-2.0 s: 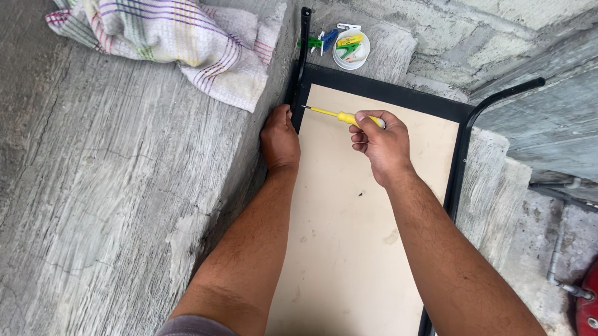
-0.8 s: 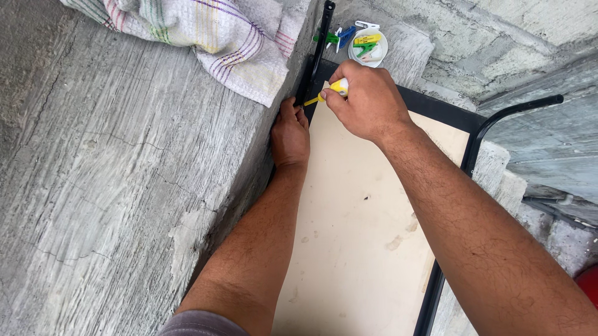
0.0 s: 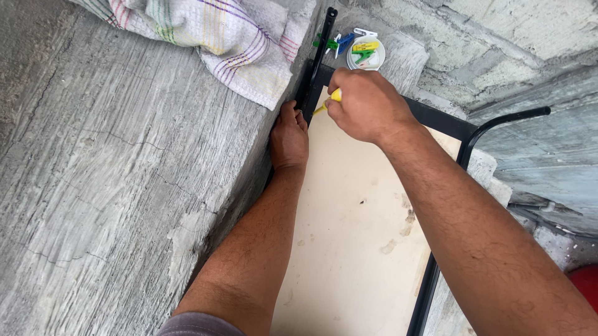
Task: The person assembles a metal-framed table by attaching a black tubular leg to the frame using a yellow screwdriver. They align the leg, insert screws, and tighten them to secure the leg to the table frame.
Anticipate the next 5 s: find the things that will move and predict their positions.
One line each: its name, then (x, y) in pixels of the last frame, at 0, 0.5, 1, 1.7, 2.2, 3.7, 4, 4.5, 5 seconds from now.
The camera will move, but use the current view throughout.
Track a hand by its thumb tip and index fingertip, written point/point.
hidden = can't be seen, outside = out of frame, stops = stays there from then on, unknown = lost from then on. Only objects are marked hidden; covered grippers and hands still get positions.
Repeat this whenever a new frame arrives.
yellow screwdriver: (330, 101) (322, 95) (309, 90) (313, 88) (307, 90) (333, 98) (325, 96) stops
left hand: (301, 111)/(294, 100) (301, 111)/(295, 100) (301, 110)/(295, 101) (305, 129)/(297, 109) (300, 145)/(288, 123) stops
right hand: (333, 101)/(336, 91) (327, 95)/(332, 82) (319, 91)/(311, 81) (325, 87)/(318, 67) (329, 96)/(306, 81) (343, 107)/(342, 90) (325, 78)/(353, 97) (327, 101)/(325, 84) (328, 98)/(329, 84)

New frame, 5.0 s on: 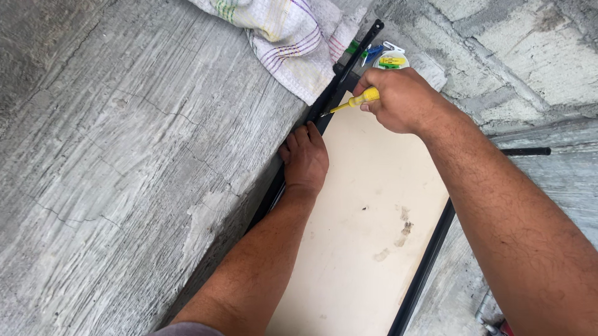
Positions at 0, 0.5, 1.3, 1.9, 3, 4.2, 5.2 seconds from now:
yellow screwdriver: (355, 101) (352, 101) (350, 103) (344, 102) (347, 99) (361, 115) (347, 102)
left hand: (314, 145)/(307, 126) (315, 148)/(306, 127) (311, 144)/(304, 122) (309, 145)/(306, 123) (314, 161)/(309, 136) (314, 148)/(313, 133) (313, 159)/(305, 131)
right hand: (359, 108)/(360, 95) (350, 101)/(362, 92) (354, 111)/(358, 98) (349, 108)/(350, 95) (349, 106)/(352, 92) (365, 124)/(369, 111) (349, 114)/(351, 91)

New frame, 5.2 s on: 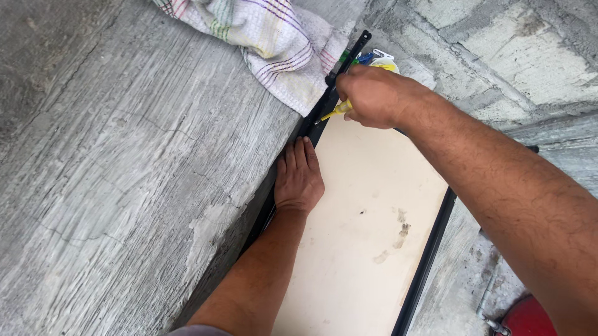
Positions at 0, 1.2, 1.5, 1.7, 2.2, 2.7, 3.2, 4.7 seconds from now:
yellow screwdriver: (341, 108) (429, 230) (433, 258) (452, 264) (426, 252) (443, 257) outside outside
beige table with black frame and tubular legs: (353, 228) (366, 229) (358, 238) (362, 244) (367, 242) (378, 272) outside outside
left hand: (311, 165)/(302, 138) (308, 196)/(287, 172) (315, 191)/(274, 181) (327, 192)/(291, 188) (338, 198)/(298, 193) (355, 275)/(336, 250) outside outside
right hand: (344, 120)/(344, 98) (426, 245)/(425, 251) (416, 268)/(422, 277) (427, 261)/(426, 266) (410, 261)/(412, 258) (426, 269)/(431, 265) outside outside

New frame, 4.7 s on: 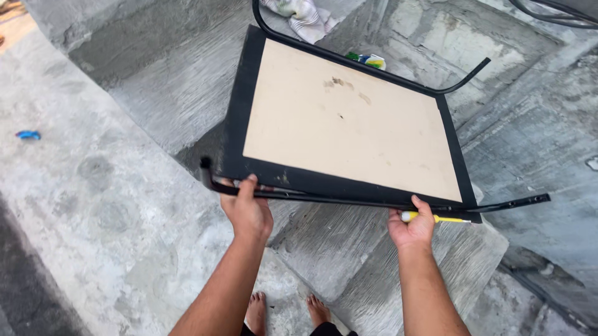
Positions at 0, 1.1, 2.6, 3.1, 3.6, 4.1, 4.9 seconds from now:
yellow screwdriver: (432, 218) (322, 110) outside outside outside outside (259, 211)
beige table with black frame and tubular legs: (350, 123) (213, 66) outside outside outside outside hidden
left hand: (253, 178)/(239, 167) (122, 199)/(111, 194) outside outside outside outside (201, 155)/(211, 138)
right hand: (414, 199)/(416, 193) (296, 106)/(299, 96) outside outside outside (46, 7)/(55, 1) (244, 213)/(243, 219)

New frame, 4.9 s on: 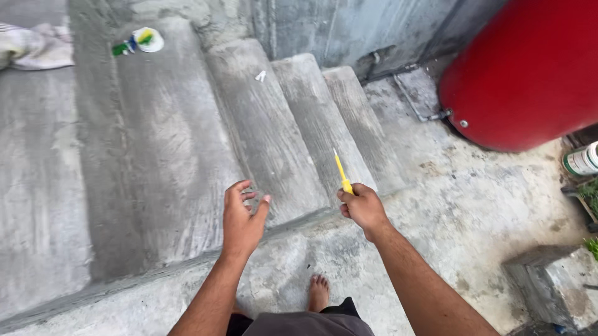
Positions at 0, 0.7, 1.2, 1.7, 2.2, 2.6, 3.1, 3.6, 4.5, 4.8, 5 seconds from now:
yellow screwdriver: (344, 179) (378, 138) (349, 125) (328, 119) (333, 119) (335, 120) (333, 74) (269, 104) outside outside outside
left hand: (268, 199)/(249, 183) (315, 141)/(302, 135) (297, 87)/(279, 79) (286, 101)/(264, 89) (285, 99)/(264, 87) (284, 97)/(264, 83) (288, 101)/(266, 92) (271, 134)/(274, 127) outside outside outside
right hand: (339, 192)/(339, 198) (373, 142)/(378, 150) (345, 127)/(347, 134) (326, 122)/(329, 124) (328, 126)/(336, 126) (335, 125)/(340, 124) (327, 83)/(329, 84) (270, 120)/(270, 116) outside outside outside

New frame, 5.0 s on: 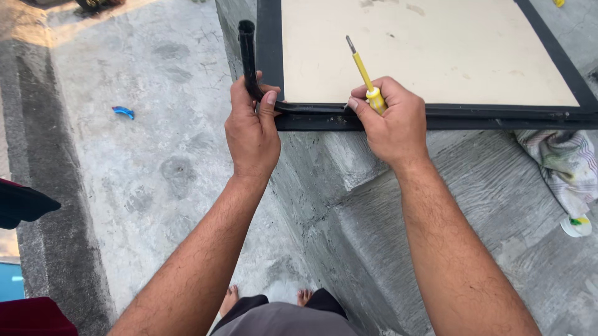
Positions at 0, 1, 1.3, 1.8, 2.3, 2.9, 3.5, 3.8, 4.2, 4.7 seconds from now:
yellow screwdriver: (367, 80) (347, 88) (341, 93) (339, 95) (330, 93) (337, 90) (365, 70) (373, 69) (376, 59) (365, 64)
beige table with black frame and tubular legs: (418, 49) (417, 49) (414, 57) (408, 63) (405, 61) (410, 56) (414, 52) stops
small metal screw: (347, 106) (342, 110) (338, 109) (337, 113) (333, 110) (334, 113) (322, 106) (327, 109) (334, 113) (344, 119)
left hand: (270, 89)/(259, 73) (270, 93)/(265, 85) (267, 94)/(262, 86) (265, 92)/(263, 86) (263, 92)/(261, 84) (264, 95)/(259, 84) (277, 128)/(218, 100) (350, 92)/(349, 47) (360, 96)/(361, 86) (360, 97)/(362, 86)
right hand: (351, 98)/(358, 94) (346, 106)/(348, 103) (341, 108)/(343, 107) (339, 109)/(340, 107) (338, 109)/(338, 106) (337, 110)/(337, 107) (365, 105)/(374, 78) (379, 65)/(396, 43) (378, 42)/(381, 37) (365, 39)/(370, 38)

